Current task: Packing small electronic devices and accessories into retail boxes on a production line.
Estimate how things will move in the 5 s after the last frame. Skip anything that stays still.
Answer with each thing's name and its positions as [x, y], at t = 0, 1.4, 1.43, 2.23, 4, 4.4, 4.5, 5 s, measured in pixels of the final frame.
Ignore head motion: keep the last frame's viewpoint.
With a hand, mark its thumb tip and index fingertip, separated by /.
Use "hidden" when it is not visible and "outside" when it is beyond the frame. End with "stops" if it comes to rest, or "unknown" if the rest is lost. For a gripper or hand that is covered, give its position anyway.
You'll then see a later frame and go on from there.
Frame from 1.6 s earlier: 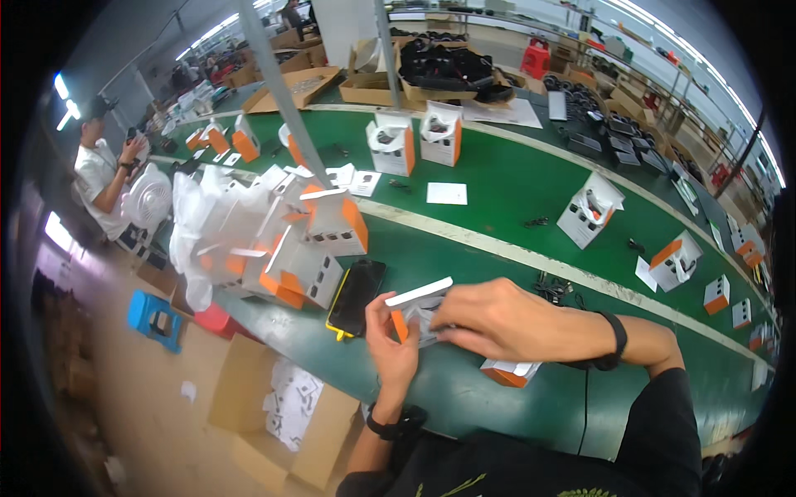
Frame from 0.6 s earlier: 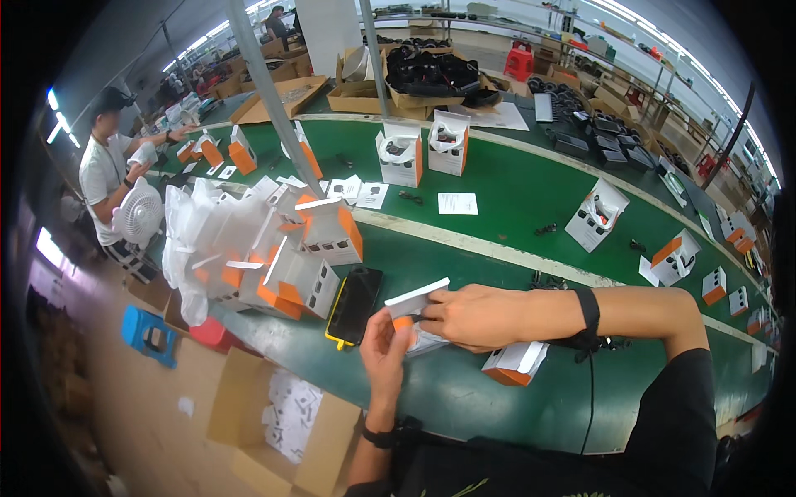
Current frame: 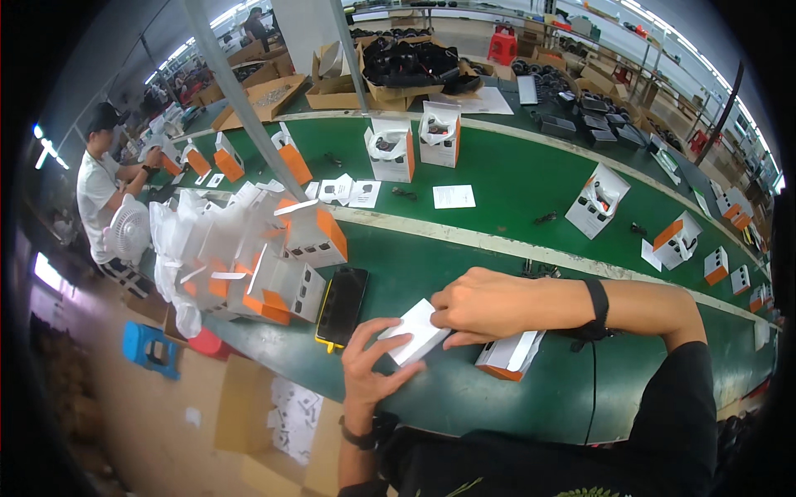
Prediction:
white and orange retail box: [417, 333] [719, 266] [715, 260] [745, 269] stops
white paper leaflet: [650, 255] [650, 255] [650, 255] [679, 247] [455, 315] hidden outside hidden
white paper leaflet: [454, 196] [454, 196] [454, 196] [454, 196] [439, 317] [601, 350] [557, 355] hidden
white paper leaflet: hidden [646, 197] [646, 197] [646, 197] hidden [707, 298] [504, 441] hidden
left hand: [419, 358]/[413, 336] [439, 311]/[444, 287] [440, 312]/[445, 289] [447, 315]/[453, 299] [478, 331]/[450, 307] [584, 412]/[563, 394] [540, 410]/[515, 406] [310, 371]/[309, 366]
right hand: [456, 337]/[458, 319] [713, 272]/[721, 277] [711, 269]/[719, 275] [650, 271]/[654, 252] [709, 249]/[715, 234] [688, 279]/[667, 233] [537, 407]/[534, 329] [427, 474]/[403, 405]

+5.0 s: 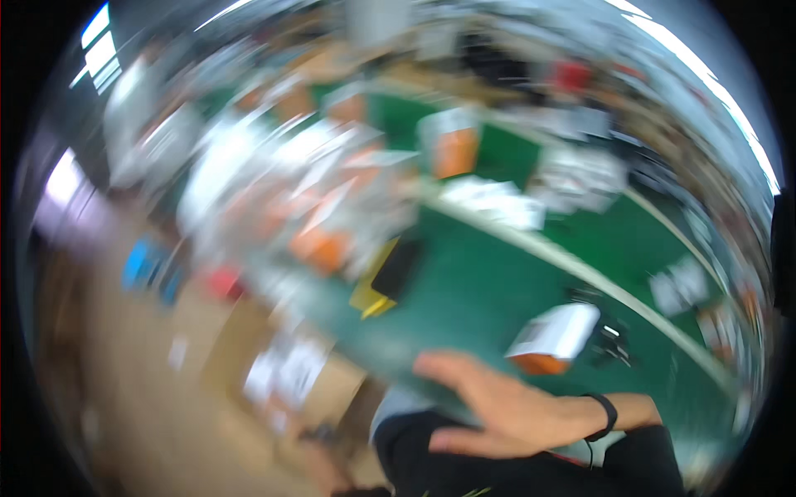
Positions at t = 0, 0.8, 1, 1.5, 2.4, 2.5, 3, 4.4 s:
white and orange retail box: hidden [719, 324] [719, 336] [704, 385] stops
black USB cable: [603, 251] [603, 251] [603, 251] [603, 251] [664, 291] hidden hidden hidden
left hand: [311, 330]/[310, 326] [570, 159]/[559, 148] [544, 175]/[530, 162] [468, 170]/[448, 147] [288, 237]/[257, 215] [297, 234]/[265, 215] [317, 256]/[273, 238] [469, 329]/[485, 312]
right hand: [434, 444]/[423, 363] [712, 320]/[731, 337] [713, 335]/[731, 348] [696, 313]/[714, 302] [659, 290]/[664, 292] [659, 294]/[664, 294] [691, 311]/[710, 323] [634, 246]/[660, 225]

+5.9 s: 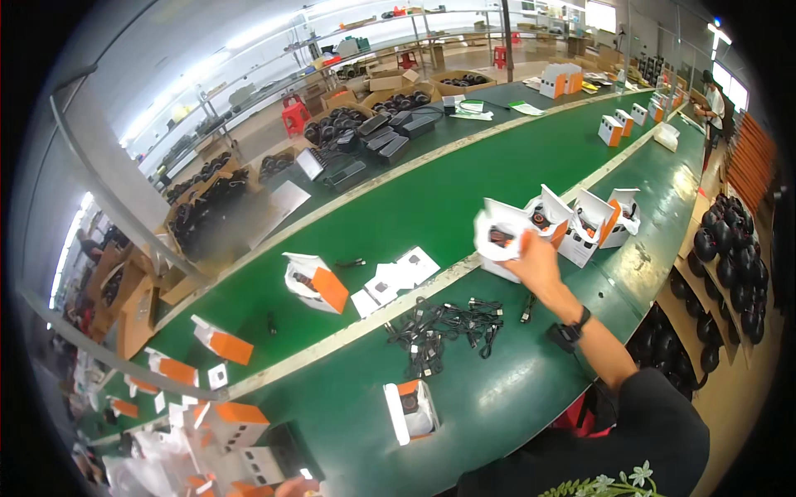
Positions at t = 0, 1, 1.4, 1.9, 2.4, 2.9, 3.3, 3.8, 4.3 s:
white and orange retail box: [504, 240] [545, 254] stops
bunch of white leaflets: [394, 281] [381, 291] [388, 284] [395, 277] [408, 239] outside outside hidden hidden
left hand: outside/[318, 496] outside outside outside outside outside/[320, 479] outside outside [370, 322]/[362, 300]
right hand: [497, 259]/[522, 243] [383, 299]/[400, 262] [392, 292]/[403, 269] [400, 276]/[412, 262] [409, 251]/[423, 232] outside/[271, 477] outside/[317, 447] [483, 193]/[488, 181] [464, 250]/[466, 245]

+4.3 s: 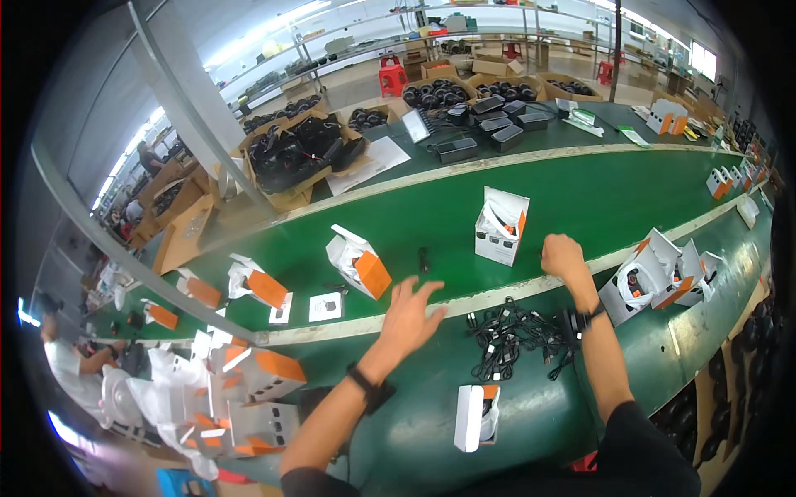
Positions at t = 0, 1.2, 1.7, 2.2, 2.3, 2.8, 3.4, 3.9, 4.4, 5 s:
white and orange retail box: [501, 226] [600, 294] [676, 392] [678, 382] [682, 365] [682, 365] hidden hidden hidden hidden
white and orange retail box: [358, 262] [516, 295] [609, 374] [653, 386] [656, 328] stops
white and orange retail box: [257, 282] [257, 282] [257, 282] [257, 282] [257, 282] [257, 282] [393, 349] [400, 366] stops
white paper leaflet: [326, 307] [326, 307] [326, 307] [326, 307] [326, 307] [326, 307] [326, 307] [387, 296] [413, 289] [421, 261]
white paper leaflet: [281, 308] [281, 308] [281, 308] [281, 308] [281, 308] [281, 308] [281, 308] [281, 308] [281, 308] [359, 292]
white paper leaflet: hidden hidden hidden [236, 323] [236, 323] [236, 323] [236, 323] [236, 323] [281, 306] [339, 289]
left hand: [441, 307]/[439, 282] [528, 348]/[479, 263] [583, 437]/[603, 338] [635, 442]/[639, 348] [636, 437]/[652, 333] [310, 282]/[243, 260] [427, 368]/[344, 321] [286, 294]/[262, 297] [304, 299]/[291, 299] [354, 303]/[342, 268]
right hand: [549, 258]/[551, 253] [557, 325]/[596, 300] [556, 434]/[617, 381] [644, 401]/[692, 389] [638, 378]/[688, 368] [647, 370]/[669, 348] [439, 280]/[431, 266] [415, 296]/[402, 298] [432, 288]/[417, 290] [431, 275]/[428, 260]

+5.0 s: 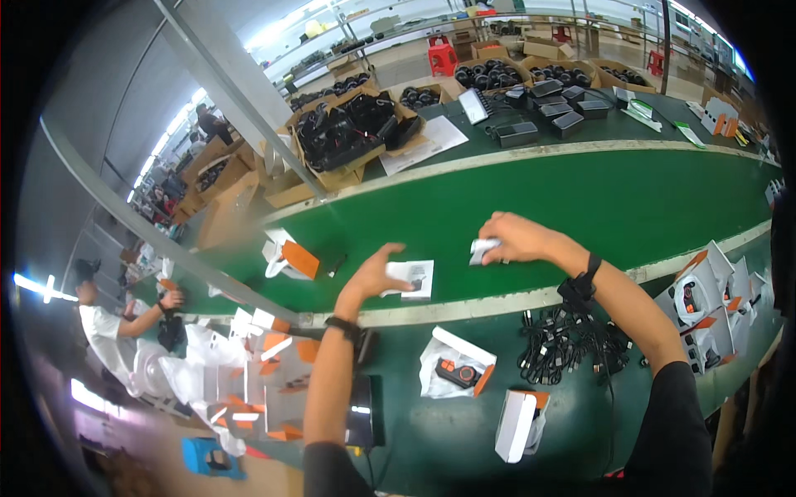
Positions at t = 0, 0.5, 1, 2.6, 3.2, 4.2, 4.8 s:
white and orange retail box: [456, 365] [456, 365] [456, 365] [447, 379] [420, 402] [430, 415] [461, 349]
white paper leaflet: [485, 251] [521, 286] outside hidden hidden hidden hidden
white paper leaflet: [418, 280] [401, 295] outside hidden hidden hidden hidden
white paper leaflet: [397, 276] [402, 292] outside hidden hidden hidden hidden
left hand: [408, 287]/[399, 250] [411, 288]/[405, 270] [385, 470]/[358, 457] [454, 380]/[441, 320] [443, 396]/[412, 356] [460, 395]/[458, 378] [380, 302]/[345, 270]
right hand: [492, 265]/[491, 249] [516, 267]/[507, 240] outside/[357, 445] [534, 344]/[522, 330] [450, 380]/[442, 371] [483, 390]/[472, 374] [503, 335]/[494, 308]

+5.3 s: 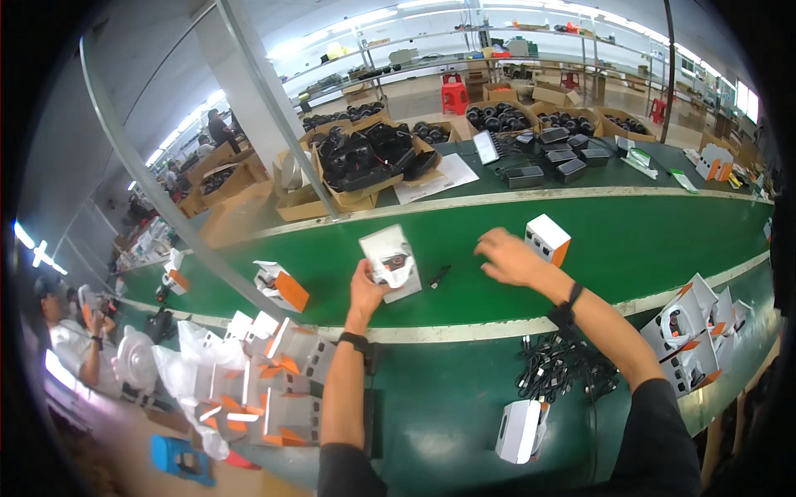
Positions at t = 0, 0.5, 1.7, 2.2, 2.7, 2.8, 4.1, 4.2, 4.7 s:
white and orange retail box: [391, 263] [436, 414] [434, 420] [427, 418] [454, 400] [481, 337] [537, 281] stops
white and orange retail box: [281, 286] [281, 286] [281, 286] [281, 286] [281, 286] [281, 286] [413, 437] [410, 437] [383, 443]
black USB cable: [440, 276] [463, 297] hidden hidden hidden hidden hidden hidden hidden
black USB cable: hidden hidden hidden hidden hidden hidden [558, 345] [525, 382] hidden
left hand: [399, 286]/[381, 265] [451, 427]/[429, 401] [439, 426]/[437, 409] [432, 432]/[444, 417] [434, 405]/[433, 375] [406, 317]/[353, 292] [436, 423]/[393, 384] [439, 416]/[402, 381] [438, 413]/[406, 379]
right hand: [490, 271]/[484, 254] [480, 297]/[466, 285] [492, 423]/[488, 415] [468, 425]/[464, 412] [482, 397]/[469, 380] [501, 340]/[493, 311] [558, 354]/[559, 339] [526, 393]/[522, 370] [445, 418]/[432, 409]

